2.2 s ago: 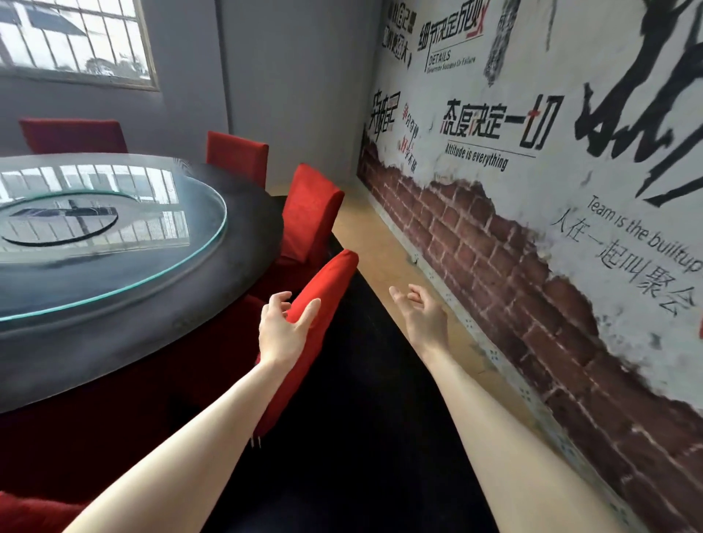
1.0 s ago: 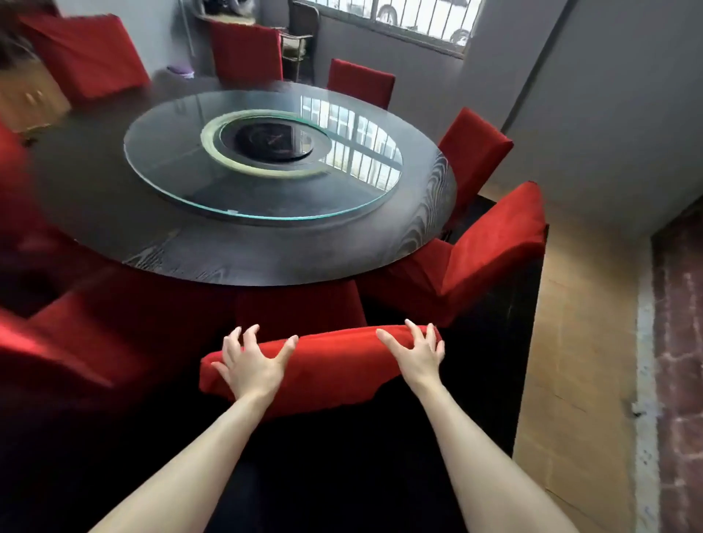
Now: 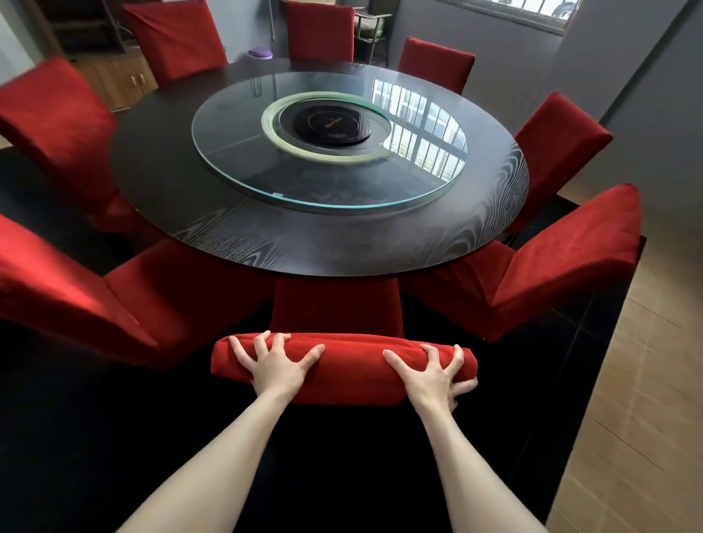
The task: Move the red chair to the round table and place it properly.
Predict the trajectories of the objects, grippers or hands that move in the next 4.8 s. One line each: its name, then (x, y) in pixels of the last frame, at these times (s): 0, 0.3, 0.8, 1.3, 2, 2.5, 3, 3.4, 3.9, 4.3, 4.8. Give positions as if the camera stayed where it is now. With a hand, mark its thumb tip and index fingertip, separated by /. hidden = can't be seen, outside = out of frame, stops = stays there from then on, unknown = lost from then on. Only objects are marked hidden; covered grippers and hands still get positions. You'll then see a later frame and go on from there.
left hand: (319, 342)/(288, 336) (318, 342)/(287, 335) (323, 346)/(291, 339) (316, 351)/(287, 344) (341, 358)/(304, 351) (345, 359)/(306, 351) (333, 361)/(284, 350) (328, 360)/(260, 347) (330, 359)/(280, 359) (338, 360)/(284, 358) (333, 359)/(279, 356)
right hand: (383, 350)/(414, 344) (384, 352)/(415, 345) (390, 351)/(420, 341) (387, 362)/(416, 356) (414, 358)/(437, 345) (414, 355)/(436, 339) (417, 356)/(444, 336) (416, 355)/(444, 335) (424, 353)/(445, 336) stops

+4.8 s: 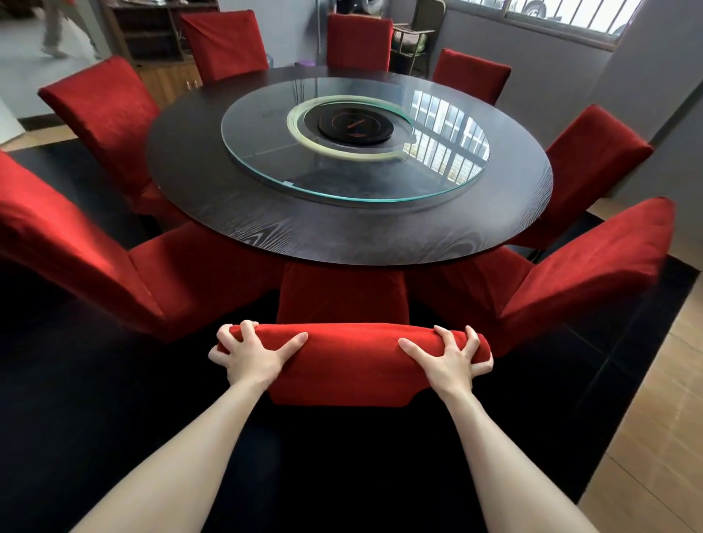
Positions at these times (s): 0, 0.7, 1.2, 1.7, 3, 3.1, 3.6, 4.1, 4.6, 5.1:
red covered dining chair: (349, 351) (347, 351) (347, 351) (348, 353) (435, 346) stops
red covered dining chair: (576, 273) (576, 273) (576, 273) (576, 273) (576, 273) (576, 273) (576, 273) (576, 273) (566, 271) (551, 276)
left hand: (303, 333)/(254, 326) (303, 331)/(255, 325) (305, 331)/(256, 325) (326, 313)/(286, 302) outside/(698, 208) outside/(702, 205) outside/(681, 191) (687, 218)/(652, 229) (655, 235)/(626, 255) (630, 241)/(607, 271)
right hand: (400, 338)/(430, 326) (401, 336)/(431, 326) (402, 337)/(433, 325) (461, 327)/(493, 328) outside outside outside outside (686, 197)/(668, 188) (654, 205)/(639, 197)

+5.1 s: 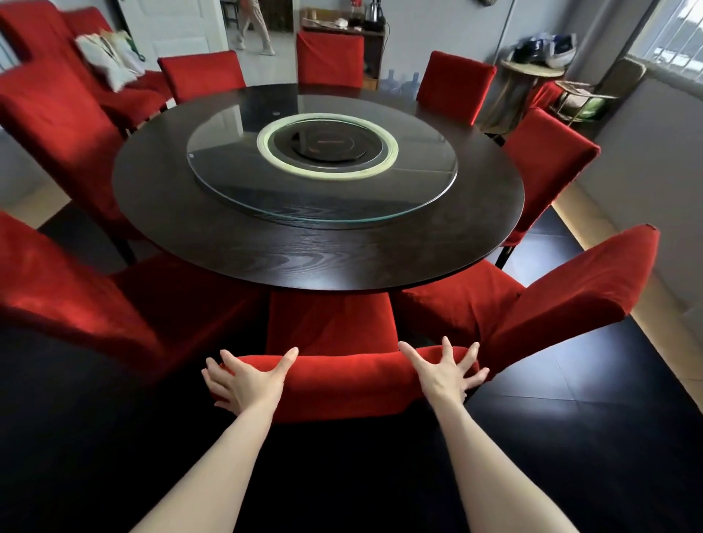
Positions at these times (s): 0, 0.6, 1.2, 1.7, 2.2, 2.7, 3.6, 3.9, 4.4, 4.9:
red covered dining chair: (341, 374) (339, 376) (342, 375) (339, 376) (341, 379) (332, 381) (331, 381) (328, 381) (326, 383) (325, 388)
left hand: (293, 348)/(221, 352) (293, 358)/(224, 356) (297, 365)/(223, 355) (290, 364)/(223, 353) (291, 373)/(229, 361) (278, 371)/(215, 357) (276, 369)/(215, 353) (274, 366)/(212, 350) (271, 367)/(211, 350) (268, 371)/(210, 352)
right hand: (400, 341)/(443, 335) (396, 351)/(434, 347) (397, 355)/(433, 346) (394, 360)/(428, 356) (400, 364)/(431, 357) (389, 370)/(423, 360) (388, 366)/(425, 355) (384, 366)/(427, 352) (381, 368)/(425, 353) (382, 374)/(421, 367)

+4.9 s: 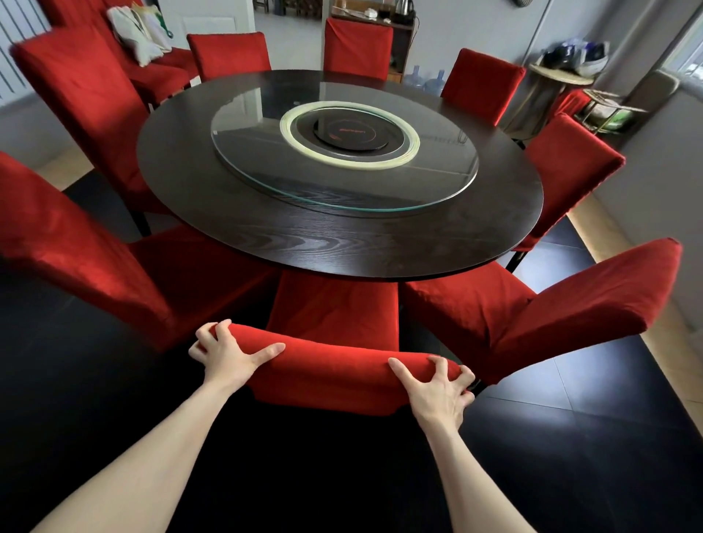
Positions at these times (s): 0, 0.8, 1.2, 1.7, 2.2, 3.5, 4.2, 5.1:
red covered dining chair: (333, 365) (337, 362) (340, 365) (334, 363) (336, 364) (419, 355) stops
left hand: (280, 342)/(225, 320) (286, 341)/(230, 323) (291, 347)/(233, 329) (284, 343)/(228, 323) (284, 343)/(226, 322) (660, 278)/(572, 230) outside/(670, 128) (674, 187)/(621, 188)
right hand: (391, 355)/(429, 354) (398, 350)/(434, 346) (404, 354)/(438, 346) (398, 354)/(435, 348) (399, 353)/(438, 345) outside outside outside/(683, 167)

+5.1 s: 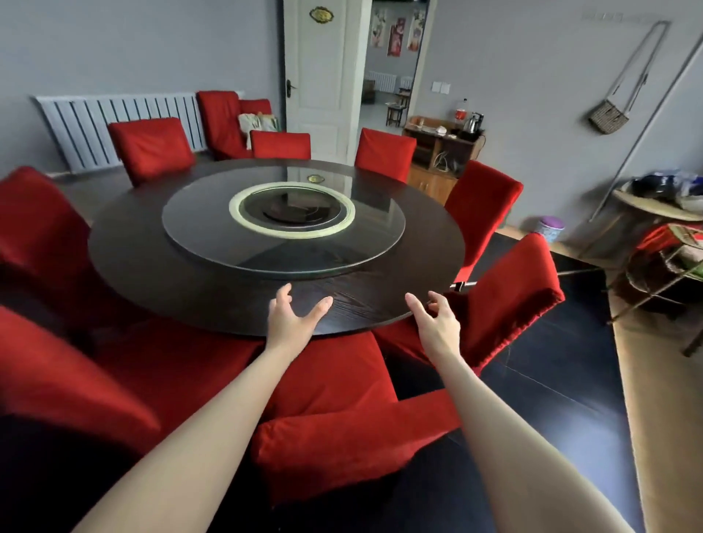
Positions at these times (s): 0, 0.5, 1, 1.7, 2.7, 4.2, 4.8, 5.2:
red covered dining chair: (346, 431) (346, 431) (354, 434) (355, 435) (362, 431) (360, 433) (364, 426) (363, 424)
left hand: (328, 298)/(289, 284) (321, 383)/(270, 380) (327, 429)/(263, 433) (324, 425)/(258, 424) (329, 419)/(268, 420) (325, 424)/(265, 429) (337, 415)/(275, 419) (332, 412)/(272, 414)
right hand: (407, 294)/(426, 291) (440, 356)/(455, 350) (437, 396)/(456, 382) (423, 397)/(442, 388) (428, 396)/(450, 383) (421, 399)/(441, 388) (428, 386)/(447, 376) (425, 387)/(446, 376)

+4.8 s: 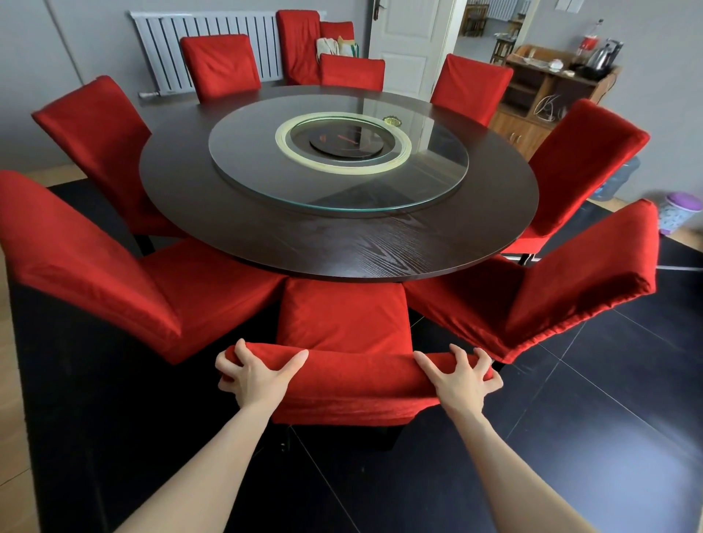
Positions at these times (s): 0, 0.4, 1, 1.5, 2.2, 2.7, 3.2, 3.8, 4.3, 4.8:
red covered dining chair: (349, 374) (348, 372) (348, 373) (347, 372) (349, 372) (346, 375) (425, 311) stops
left hand: (305, 353)/(244, 340) (300, 349)/(242, 335) (299, 349)/(244, 337) (303, 348)/(246, 336) (303, 348)/(246, 338) (298, 345)/(239, 337) (390, 271)/(335, 257) (681, 185)/(594, 170) outside outside/(687, 91)
right hand: (418, 349)/(451, 345) (414, 349)/(449, 344) (413, 350)/(447, 345) (415, 345)/(452, 340) (416, 346)/(453, 340) (419, 346)/(455, 341) (500, 282)/(528, 283) outside outside outside

